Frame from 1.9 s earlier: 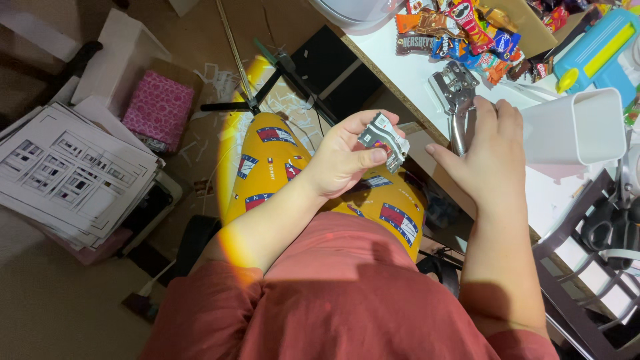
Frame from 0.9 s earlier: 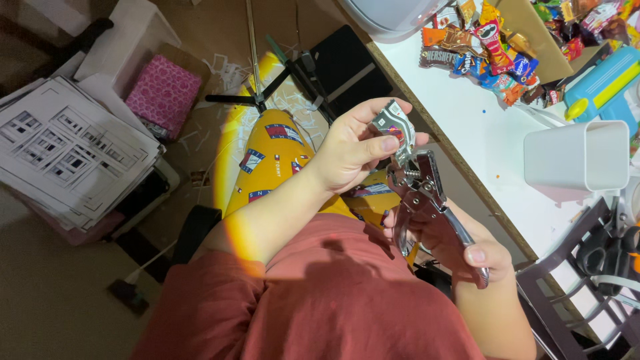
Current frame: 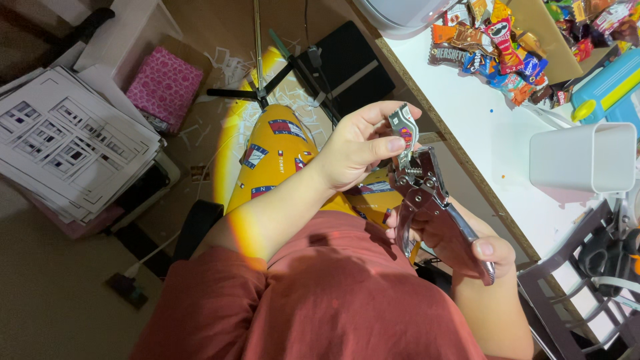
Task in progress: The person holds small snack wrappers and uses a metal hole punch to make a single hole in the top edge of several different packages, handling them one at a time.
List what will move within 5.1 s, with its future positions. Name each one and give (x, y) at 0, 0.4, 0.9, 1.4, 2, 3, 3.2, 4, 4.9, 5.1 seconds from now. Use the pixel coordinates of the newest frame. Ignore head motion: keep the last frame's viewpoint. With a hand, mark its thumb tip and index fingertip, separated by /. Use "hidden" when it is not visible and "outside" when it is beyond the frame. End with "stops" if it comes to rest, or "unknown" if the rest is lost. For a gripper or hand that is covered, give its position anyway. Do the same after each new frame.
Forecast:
metal hole punch pliers: (426, 195) (428, 195) (434, 196) (411, 167) (411, 175) (422, 172) (421, 175) (405, 175) (475, 142) (479, 129)
dark gray and white snack wrapper: (404, 129) (406, 131) (406, 129) (404, 109) (422, 133) (441, 127) (439, 133) (416, 122) (380, 116) (387, 124)
left hand: (403, 144)/(415, 112) (405, 146)/(417, 114) (407, 145)/(416, 113) (432, 200)/(435, 176) (426, 210)/(436, 176) (425, 218)/(418, 182) (421, 217)/(418, 179) (411, 142)/(424, 112) (398, 122)/(394, 106) (390, 113)/(400, 97)
right hand: (474, 249)/(407, 201) (474, 250)/(407, 198) (477, 259)/(411, 198) (405, 228)/(418, 178) (382, 214)/(383, 180) (381, 209)/(380, 187) (379, 213)/(376, 193) (382, 233)/(372, 192) (447, 195)/(489, 138) (465, 174)/(500, 125)

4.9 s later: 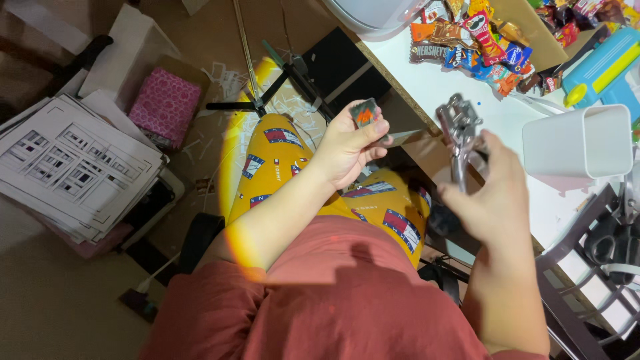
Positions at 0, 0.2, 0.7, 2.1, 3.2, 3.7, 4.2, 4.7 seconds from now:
metal hole punch pliers: (463, 138) (467, 125) (470, 109) (475, 111) stops
dark gray and white snack wrapper: (368, 119) (375, 127) (384, 121) (416, 135) (487, 6) stops
brown and gold Ferrero snack wrapper: hidden hidden hidden hidden outside outside (427, 120) (411, 161)
left hand: (384, 123)/(381, 108) (375, 116)/(385, 99) (374, 111)/(389, 88) (396, 143)/(394, 153) (404, 161)/(406, 153) (405, 158)/(406, 150) (407, 139)/(409, 132) (399, 146)/(397, 152)
right hand: (440, 193)/(478, 133) (458, 170)/(490, 118) (451, 146)/(480, 120) (435, 142)/(434, 143) (539, 10)/outside (571, 13)/(565, 1) (428, 153)/(422, 146) (423, 172)/(423, 174)

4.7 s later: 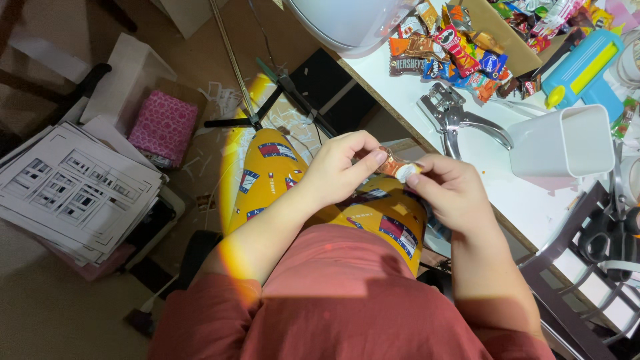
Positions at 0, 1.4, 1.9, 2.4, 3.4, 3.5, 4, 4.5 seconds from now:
metal hole punch pliers: (452, 117) (454, 117) (455, 116) (429, 190) (404, 202) (404, 202) (404, 210) (407, 207)
brown and gold Ferrero snack wrapper: (397, 167) (364, 147) (359, 140) (360, 133) (376, 147) (375, 148) (387, 163) (387, 166)
left hand: (383, 153)/(382, 159) (358, 150)/(377, 130) (350, 140)/(373, 123) (351, 131)/(375, 117) (370, 151)/(385, 133) (367, 149)/(385, 134) (381, 157)/(398, 153) (383, 157)/(396, 159)
right hand: (411, 177)/(411, 178) (442, 153)/(477, 112) (439, 170)/(468, 108) (474, 246)/(407, 191) (461, 262)/(382, 207) (467, 258)/(380, 205) (476, 259)/(380, 210) (473, 249)/(386, 220)

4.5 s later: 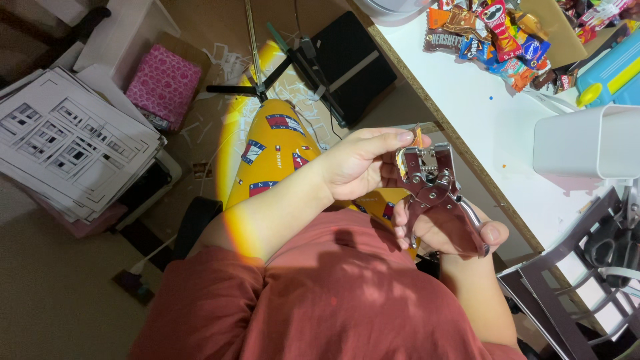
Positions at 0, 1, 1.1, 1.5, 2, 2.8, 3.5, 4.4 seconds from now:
metal hole punch pliers: (434, 193) (433, 197) (432, 196) (429, 195) (426, 195) (428, 194) (480, 121) (492, 104)
brown and gold Ferrero snack wrapper: (411, 148) (413, 149) (412, 149) (413, 148) (411, 148) (411, 146) (396, 129) (403, 135)
left hand: (408, 138)/(421, 142) (410, 143)/(423, 144) (408, 143)/(421, 144) (410, 139)/(421, 143) (410, 138)/(418, 141) (409, 137)/(421, 136) (399, 147)/(402, 107) (407, 151)/(408, 118)
right hand: (499, 242)/(407, 204) (488, 244)/(406, 205) (486, 245)/(407, 206) (471, 247)/(401, 209) (467, 254)/(399, 204) (480, 252)/(411, 180) (466, 170)/(491, 113) (594, 151)/(577, 140)

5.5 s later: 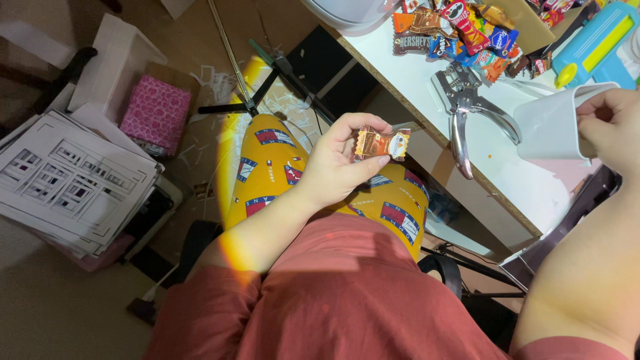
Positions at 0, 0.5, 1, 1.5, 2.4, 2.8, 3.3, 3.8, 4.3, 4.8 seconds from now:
metal hole punch pliers: (465, 101) (465, 101) (465, 101) (465, 101) (465, 101) (465, 101) (465, 101) (457, 99) (416, 182) (387, 177)
brown and gold Ferrero snack wrapper: (382, 144) (386, 149) (389, 159) (387, 160) (388, 162) (392, 166) (377, 151) (359, 130) (357, 110) (357, 115)
left hand: (386, 160)/(383, 128) (390, 166)/(387, 132) (394, 174)/(391, 141) (390, 173)/(389, 144) (392, 172)/(393, 146) (393, 172)/(398, 150) (381, 168)/(387, 133) (356, 137)/(373, 110) (353, 112)/(366, 96) (355, 115)/(364, 114)
right hand: (584, 122)/(579, 115) (613, 116)/(612, 105) (439, 158)/(437, 158) (424, 157)/(428, 154) (409, 157)/(417, 154) (411, 159)/(424, 140) (449, 138)/(460, 117) (438, 156)/(472, 91) (469, 231)/(402, 175) (458, 210)/(376, 189)

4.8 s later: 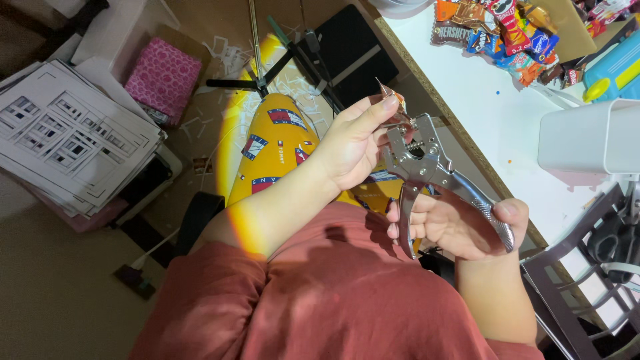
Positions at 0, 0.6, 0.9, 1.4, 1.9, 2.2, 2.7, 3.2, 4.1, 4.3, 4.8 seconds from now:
metal hole punch pliers: (426, 168) (405, 183) (402, 182) (415, 178) (416, 183) (416, 183) (419, 184) (424, 199) (412, 176) (402, 169) (412, 176)
brown and gold Ferrero snack wrapper: (394, 103) (363, 103) (374, 108) (394, 116) (398, 120) (399, 121) (401, 123) (405, 130) (416, 108) (410, 105) (437, 130)
left hand: (393, 102)/(400, 103) (381, 94)/(389, 95) (376, 101)/(383, 86) (400, 124)/(410, 97) (403, 125)/(414, 99) (403, 129)/(415, 101) (404, 130)/(419, 102) (405, 143)/(429, 108) (421, 203)/(427, 157) (419, 188)/(412, 158) (419, 203)/(411, 172)
right hand: (499, 210)/(411, 179) (478, 226)/(388, 184) (466, 229)/(388, 178) (477, 231)/(396, 177) (477, 241)/(398, 176) (478, 241)/(400, 177) (482, 242)/(404, 178) (486, 252)/(407, 191) (409, 240)/(422, 173) (391, 217)/(407, 166) (378, 216)/(376, 202)

